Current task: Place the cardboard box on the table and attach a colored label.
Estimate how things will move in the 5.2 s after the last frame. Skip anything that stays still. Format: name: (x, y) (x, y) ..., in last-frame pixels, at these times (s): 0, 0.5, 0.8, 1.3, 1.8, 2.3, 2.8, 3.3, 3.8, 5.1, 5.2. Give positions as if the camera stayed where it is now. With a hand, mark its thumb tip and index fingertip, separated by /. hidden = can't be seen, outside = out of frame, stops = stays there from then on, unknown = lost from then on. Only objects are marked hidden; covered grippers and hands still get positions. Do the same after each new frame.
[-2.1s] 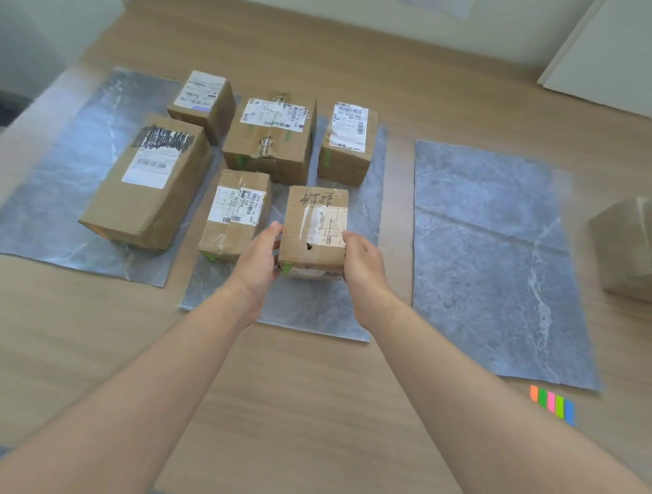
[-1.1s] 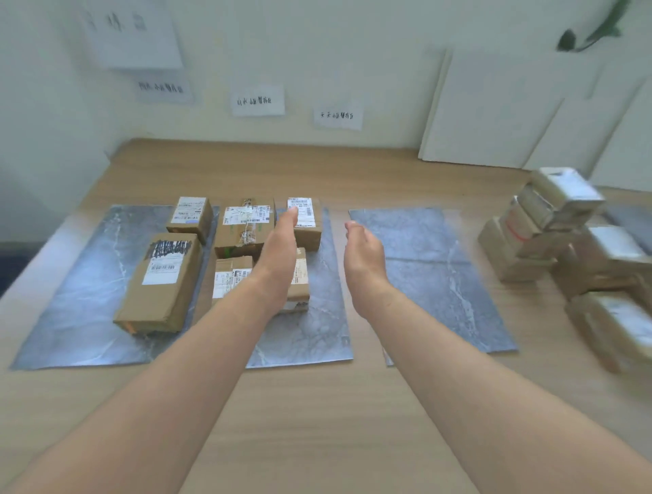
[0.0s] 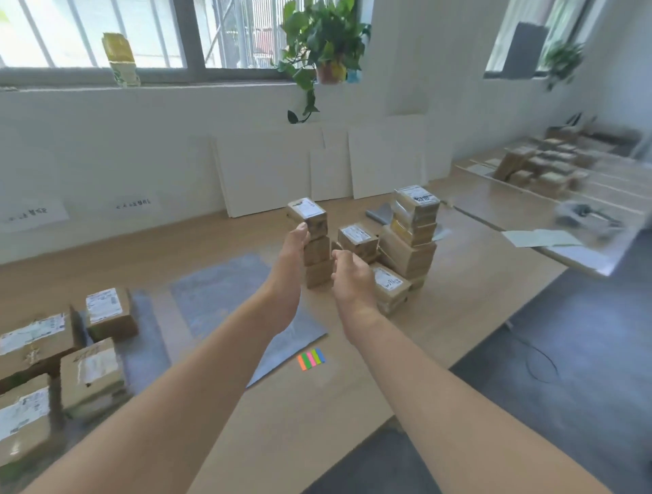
cardboard box marked 100291: (388, 286) (388, 286) (388, 286) (388, 286) (383, 286) (380, 284) (381, 225) (384, 179) (286, 220) (98, 359) (102, 373)
left hand: (307, 228)/(324, 233) (414, 244)/(401, 251) (410, 252)/(403, 261) (393, 254)/(386, 266) (379, 271)/(388, 273) (377, 274)/(392, 273) (389, 215)/(400, 223) (395, 166)/(394, 174) (277, 220)/(276, 224) outside/(52, 374) (0, 396)/(55, 388)
right hand: (337, 255)/(323, 270) (428, 269)/(423, 285) (442, 266)/(432, 270) (426, 269)/(431, 275) (409, 276)/(404, 281) (404, 275)/(406, 284) (417, 218)/(403, 219) (431, 170)/(411, 175) (331, 211)/(326, 219) (116, 340)/(110, 334) (122, 357)/(111, 352)

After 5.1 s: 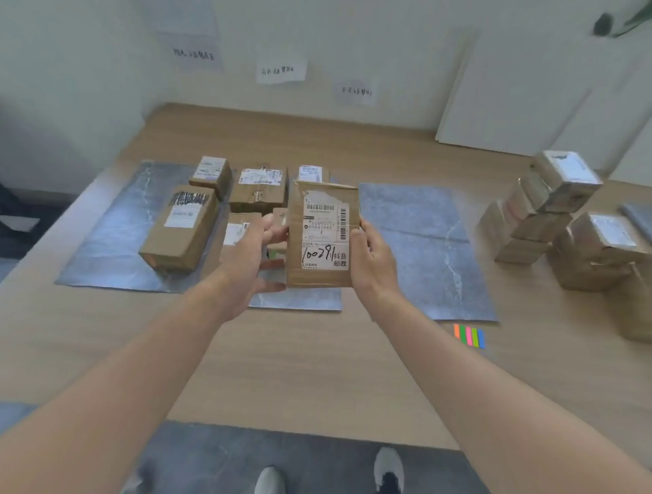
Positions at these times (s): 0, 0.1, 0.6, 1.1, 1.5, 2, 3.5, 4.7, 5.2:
cardboard box marked 100291: (323, 234) (319, 247) (315, 311) (311, 343) stops
left hand: (268, 216)/(296, 230) (264, 229)/(293, 242) (268, 295)/(289, 298) (270, 323)/(288, 328) (283, 304)/(295, 305) (385, 291)/(388, 290) (452, 308)/(458, 316) (449, 327)/(455, 329) (459, 330)/(459, 328)
right hand: (355, 230)/(343, 218) (349, 247)/(337, 235) (349, 312)/(327, 318) (343, 337)/(324, 347) (347, 326)/(336, 335) (420, 314)/(406, 314) (454, 343)/(459, 337) (456, 348)/(459, 340) (460, 333)/(462, 333)

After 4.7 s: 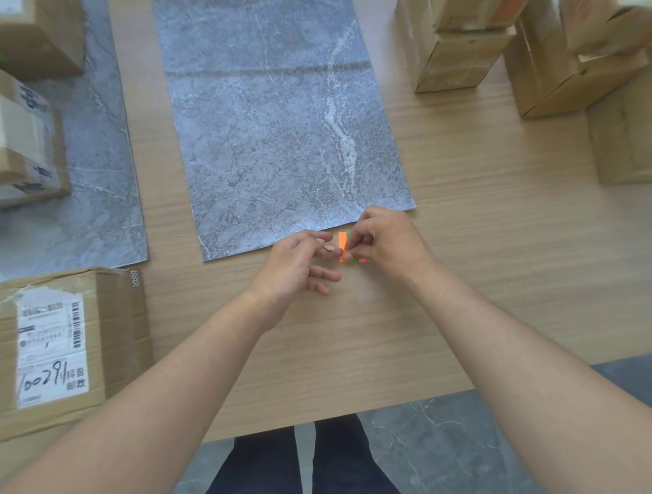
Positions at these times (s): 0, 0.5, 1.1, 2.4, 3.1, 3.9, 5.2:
orange sticky tab: (342, 243) (343, 246) (349, 225) outside (37, 450) (22, 432) (16, 445)
left hand: (317, 244)/(332, 241) (333, 248)/(339, 238) (326, 242)/(334, 237) outside (20, 440)/(19, 446) (8, 438)/(9, 430) outside/(3, 390)
right hand: (344, 264)/(347, 252) (349, 240)/(350, 240) (352, 243)/(353, 238) (44, 447)/outside (62, 434)/(40, 405) (52, 443)/(43, 407) (77, 370)/(62, 383)

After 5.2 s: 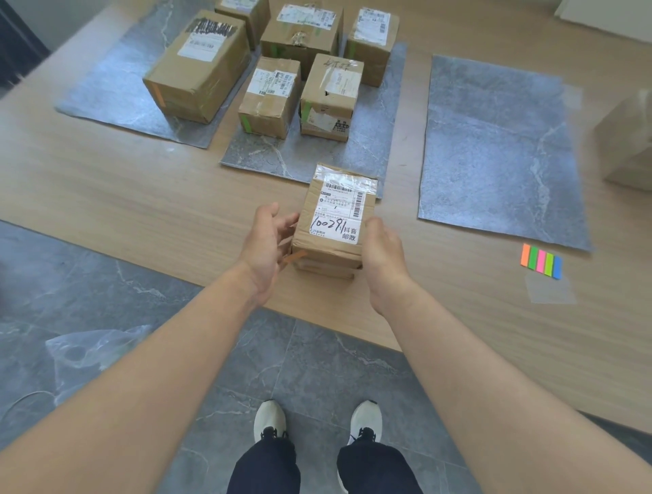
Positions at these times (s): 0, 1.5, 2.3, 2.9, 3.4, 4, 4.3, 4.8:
cardboard box marked 100291: (335, 219) outside outside outside outside outside stops
orange sticky tab: (296, 256) outside outside outside outside outside stops
left hand: (276, 207)/(311, 217) outside outside outside outside outside outside unknown
right hand: (372, 223)/(348, 230) outside outside outside outside outside outside outside

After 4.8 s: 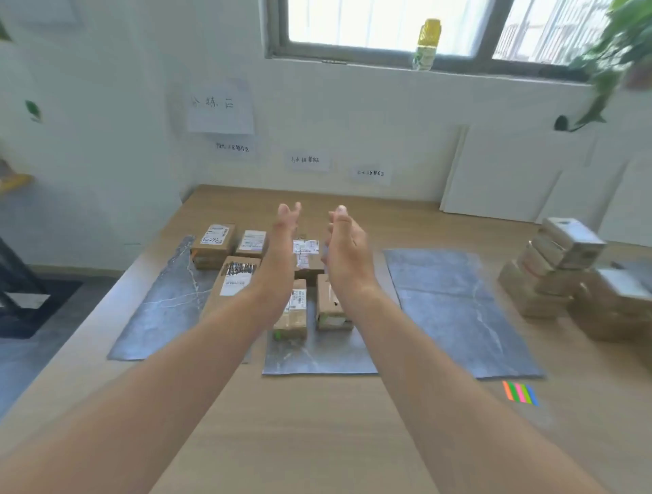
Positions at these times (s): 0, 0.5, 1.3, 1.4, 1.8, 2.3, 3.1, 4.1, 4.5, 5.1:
small cardboard box with torn white label: (568, 242) (568, 242) (568, 242) (568, 242) (568, 242) (568, 242) (570, 240) (604, 213) (577, 240) (498, 312)
left hand: (287, 202)/(307, 197) (456, 167)/(453, 174) outside outside outside (648, 215)/(637, 222) (591, 215)/(569, 229) (634, 193)/(630, 206) (602, 222)/(593, 239) (504, 306)/(498, 306)
right hand: (340, 204)/(322, 229) (495, 187)/(461, 213) outside outside outside outside (627, 232)/(600, 239) outside outside/(622, 231) (573, 298)/(536, 308)

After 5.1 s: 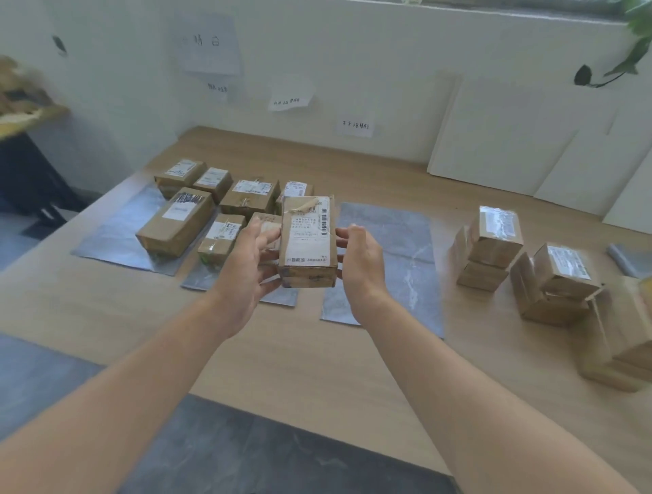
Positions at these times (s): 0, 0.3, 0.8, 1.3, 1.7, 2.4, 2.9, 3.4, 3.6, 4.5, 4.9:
small cardboard box with torn white label: (309, 240) (264, 257) (245, 316) (248, 336) stops
pink sticky tab: (408, 348) (408, 348) (408, 348) (408, 348) (408, 348) (408, 348) (408, 348) (408, 348) (408, 348) (415, 338) (421, 323)
left hand: (258, 219)/(288, 228) (214, 229)/(245, 245) (205, 291)/(227, 305) (214, 317)/(232, 324) (230, 294)/(242, 291) (363, 310)/(372, 318) (400, 318)/(404, 325) (389, 303)/(400, 318) (401, 321)/(406, 328) (397, 358)/(409, 351) (415, 321)/(411, 328)
right hand: (350, 228)/(327, 237) (290, 241)/(283, 257) (261, 305)/(250, 314) (263, 333)/(261, 336) (278, 321)/(269, 330) (395, 339)/(382, 342) (416, 359)/(416, 347) (400, 352)/(407, 345) (403, 350)/(407, 344) (421, 337)/(432, 332) (425, 333)/(438, 331)

